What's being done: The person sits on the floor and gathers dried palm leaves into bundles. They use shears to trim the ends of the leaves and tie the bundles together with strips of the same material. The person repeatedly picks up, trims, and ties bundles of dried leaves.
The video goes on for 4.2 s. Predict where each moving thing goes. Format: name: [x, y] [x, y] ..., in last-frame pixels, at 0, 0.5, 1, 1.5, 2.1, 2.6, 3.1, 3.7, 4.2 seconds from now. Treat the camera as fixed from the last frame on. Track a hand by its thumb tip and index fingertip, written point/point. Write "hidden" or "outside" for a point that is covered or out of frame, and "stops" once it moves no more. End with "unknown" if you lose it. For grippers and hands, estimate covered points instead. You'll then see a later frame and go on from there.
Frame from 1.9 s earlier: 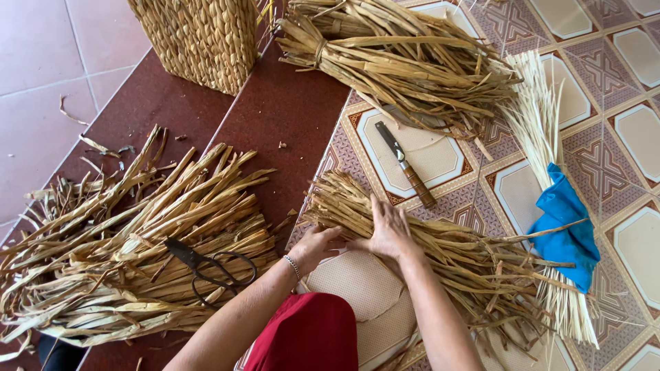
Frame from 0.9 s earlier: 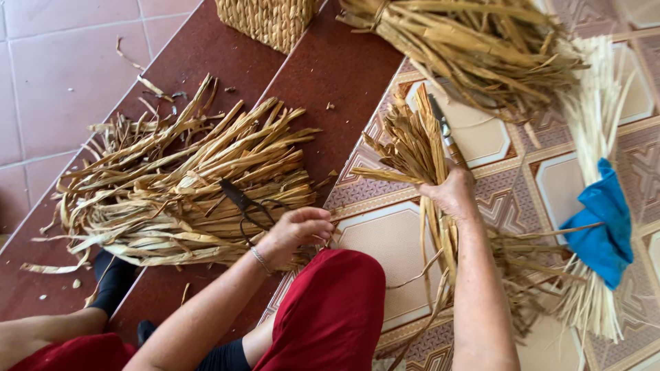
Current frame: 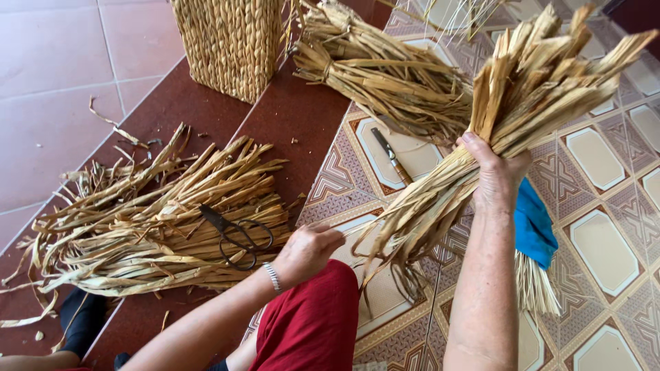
bundle of dried leaves: [476, 165] [501, 150] [378, 223] [247, 300] [235, 318] [238, 317] [242, 320] [231, 321] [227, 330]
dried leaf tying strip: hidden [277, 267] [128, 239] [182, 294] [201, 300] [188, 315] [197, 321] [209, 253] [192, 281]
left hand: [340, 244]/[339, 243] [195, 281]/[200, 274] [120, 261]/[126, 257] [179, 311]/[184, 303] [200, 307]/[205, 302] [182, 326]/[191, 312] [191, 310]/[196, 298] [196, 269]/[191, 269] [204, 279]/[201, 265]
right hand: [467, 134]/[487, 116] [522, 114]/[554, 107] unknown

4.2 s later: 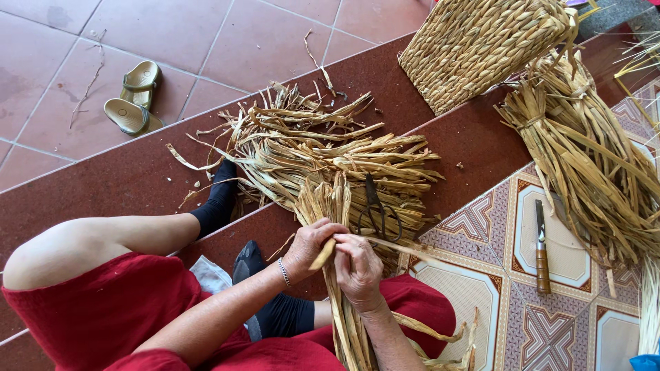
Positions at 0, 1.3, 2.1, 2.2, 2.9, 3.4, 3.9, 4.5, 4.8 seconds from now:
bundle of dried leaves: [343, 299] [345, 293] [345, 305] [341, 310] [364, 302] [383, 297] [366, 292] stops
dried leaf tying strip: [338, 239] [331, 242] [339, 264] [335, 271] [369, 258] [394, 241] [377, 228] [371, 232] [365, 232]
left hand: [338, 242]/[344, 229] [307, 235]/[314, 240] [331, 248]/[341, 248] [336, 250]/[346, 248] [341, 258]/[359, 246] [381, 255]/[381, 240] [373, 229]/[369, 224] [360, 232]/[360, 221] [362, 239]/[357, 233]
right hand: [339, 244]/[342, 243] [377, 226]/[372, 230] [363, 246]/[355, 239] [359, 248]/[357, 237] [415, 241]/[421, 241] [412, 235]/[422, 232] [383, 237]/[388, 228] [382, 226]/[386, 219] [374, 233]/[375, 220]

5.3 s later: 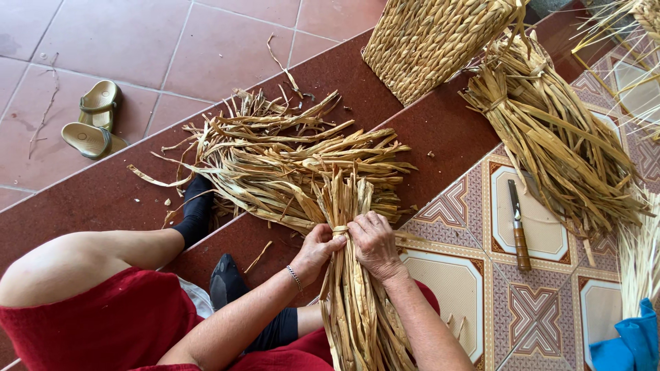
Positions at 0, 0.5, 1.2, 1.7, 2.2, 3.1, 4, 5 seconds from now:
bundle of dried leaves: [354, 289] [359, 290] [364, 289] [366, 268] [360, 242] outside [584, 127] [584, 127]
dried leaf tying strip: [341, 230] [344, 231] [354, 230] [351, 199] [332, 181] [632, 101] [542, 74] [542, 74]
black metal shears: [346, 202] [346, 202] [346, 202] [346, 202] [346, 202] [346, 202] [346, 202] [421, 210]
left hand: [345, 237]/[340, 229] [347, 239]/[341, 231] [356, 248]/[362, 246] [349, 216]/[356, 206] [320, 195]/[335, 187] [555, 125]/[534, 116] [357, 143]/[358, 143] [319, 178]/[317, 182]
right hand: [356, 227]/[352, 223] [352, 225]/[355, 226] [371, 239]/[378, 221] [349, 339]/[400, 258] [370, 303]/[406, 264] outside [368, 210]/[377, 204] [437, 211]/[397, 198]

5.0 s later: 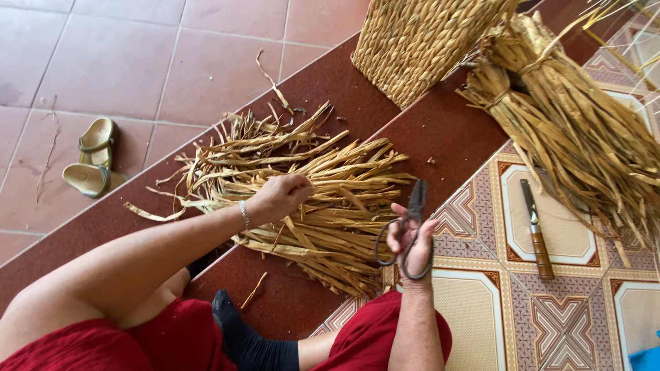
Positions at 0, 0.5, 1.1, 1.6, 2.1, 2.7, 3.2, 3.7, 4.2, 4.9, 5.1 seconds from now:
black metal shears: [409, 229] [368, 223] [352, 235] [356, 236] [356, 237] [355, 236] [407, 228] [397, 223] [372, 229] [370, 228] [403, 226]
few long dried leaf strips: [292, 225] [341, 228] [317, 247] [317, 247] [314, 249] [312, 251] [299, 236] [321, 214] [321, 233] stops
left hand: [311, 193]/[311, 197] [327, 266]/[329, 253] [348, 194]/[349, 193] [347, 199]/[347, 200] [351, 201]/[348, 205] [349, 204]/[346, 207] [351, 195]/[345, 185] [369, 186]/[365, 189] [368, 193]/[365, 200] [368, 197]/[365, 206] [368, 191]/[363, 199]
right hand: [435, 220]/[394, 206] [348, 219]/[355, 211] [331, 237]/[339, 222] [357, 230]/[344, 213] [355, 230]/[346, 222] [356, 231]/[346, 224] [420, 212]/[397, 211] [407, 211]/[386, 209] [370, 217]/[365, 209] [372, 218]/[362, 223] [413, 215]/[388, 215]

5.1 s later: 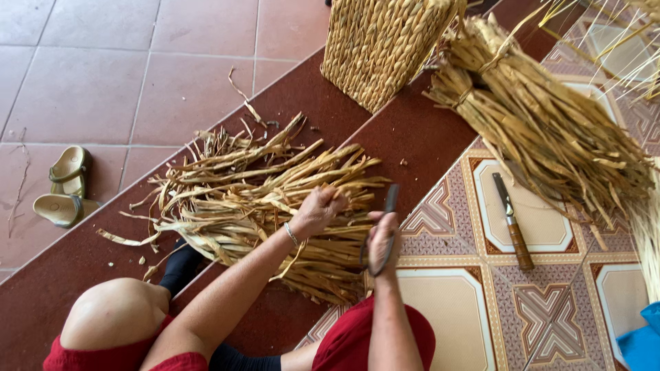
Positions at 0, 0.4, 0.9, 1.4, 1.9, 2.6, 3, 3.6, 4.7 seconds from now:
black metal shears: [385, 229] [416, 234] [375, 230] [359, 237] [356, 236] [390, 231] [400, 234] [385, 228] [379, 231]
few long dried leaf strips: [302, 247] [307, 224] [310, 243] [310, 242] [310, 241] [300, 227] [290, 211] [294, 217] [302, 230]
left hand: [346, 197]/[343, 206] [361, 235]/[358, 227] [353, 208]/[351, 205] [349, 206]/[349, 202] [348, 202]/[349, 205] [327, 178]/[330, 189] [340, 218]/[336, 217] [339, 220]/[336, 217] [349, 223]/[346, 223]
right hand: [392, 217]/[370, 220] [445, 222]/[409, 217] [380, 220]/[364, 214] [354, 223]/[351, 215] [351, 225]/[350, 216] [391, 216]/[377, 215] [403, 216]/[388, 218] [376, 217]/[375, 212] [360, 226]/[368, 213]

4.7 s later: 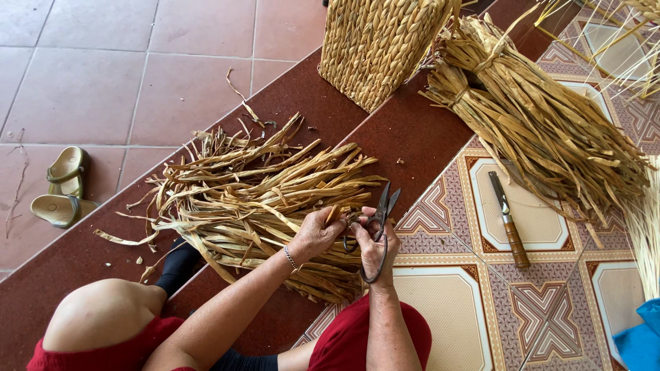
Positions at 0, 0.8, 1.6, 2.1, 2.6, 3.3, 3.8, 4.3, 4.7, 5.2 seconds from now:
black metal shears: [375, 229] [347, 240] [378, 230] [419, 239] [398, 229] [354, 235] [351, 232] [351, 232] [394, 229] [419, 239]
few long dried leaf strips: [299, 229] [299, 234] [300, 229] [302, 225] [309, 222] [307, 220] [306, 217] [305, 217] [301, 220] [302, 224]
left hand: [345, 222]/[343, 222] [336, 208]/[333, 214] [328, 197]/[330, 208] [353, 234]/[350, 236] [355, 218]/[350, 209] [344, 207]/[344, 207] [343, 203]/[344, 204] [340, 205]/[340, 210] [339, 205]/[340, 206] [353, 239]/[347, 233]
right hand: [357, 225]/[365, 211] [342, 230]/[339, 225] [387, 222]/[364, 223] [453, 229]/[417, 218] [410, 218]/[387, 212] [352, 225]/[345, 221] [349, 226]/[342, 220] [352, 227]/[339, 223] [418, 219]/[382, 217] [454, 232]/[416, 220]

